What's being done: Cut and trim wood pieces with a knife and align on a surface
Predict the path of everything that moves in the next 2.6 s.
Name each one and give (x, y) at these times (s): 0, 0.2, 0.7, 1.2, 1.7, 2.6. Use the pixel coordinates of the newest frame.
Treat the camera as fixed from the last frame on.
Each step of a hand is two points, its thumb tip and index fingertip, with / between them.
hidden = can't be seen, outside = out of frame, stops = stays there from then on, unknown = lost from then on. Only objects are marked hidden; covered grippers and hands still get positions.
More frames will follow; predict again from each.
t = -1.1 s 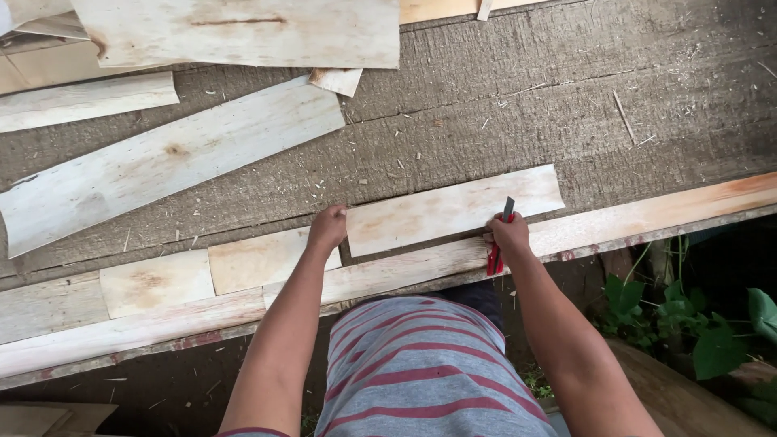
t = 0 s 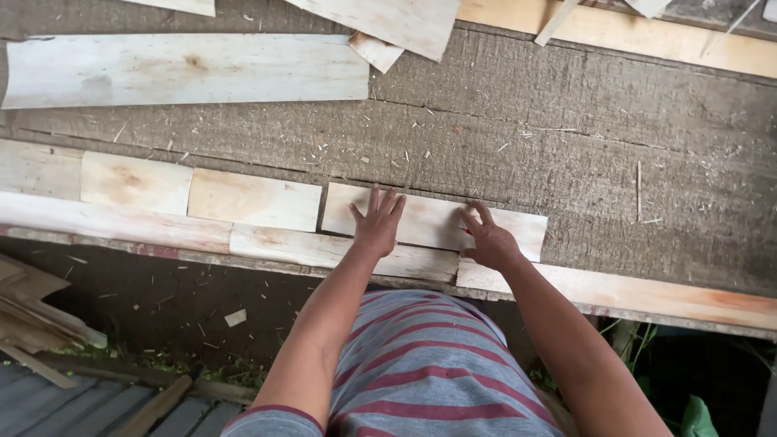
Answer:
red utility knife: (471, 233) (472, 235) (466, 231) (464, 232) (493, 250) (538, 276)
right hand: (463, 258)/(458, 211) (463, 258)/(458, 212) (460, 257)/(454, 215) (458, 255)/(452, 214) (480, 245)/(478, 208) (529, 255)/(540, 255)

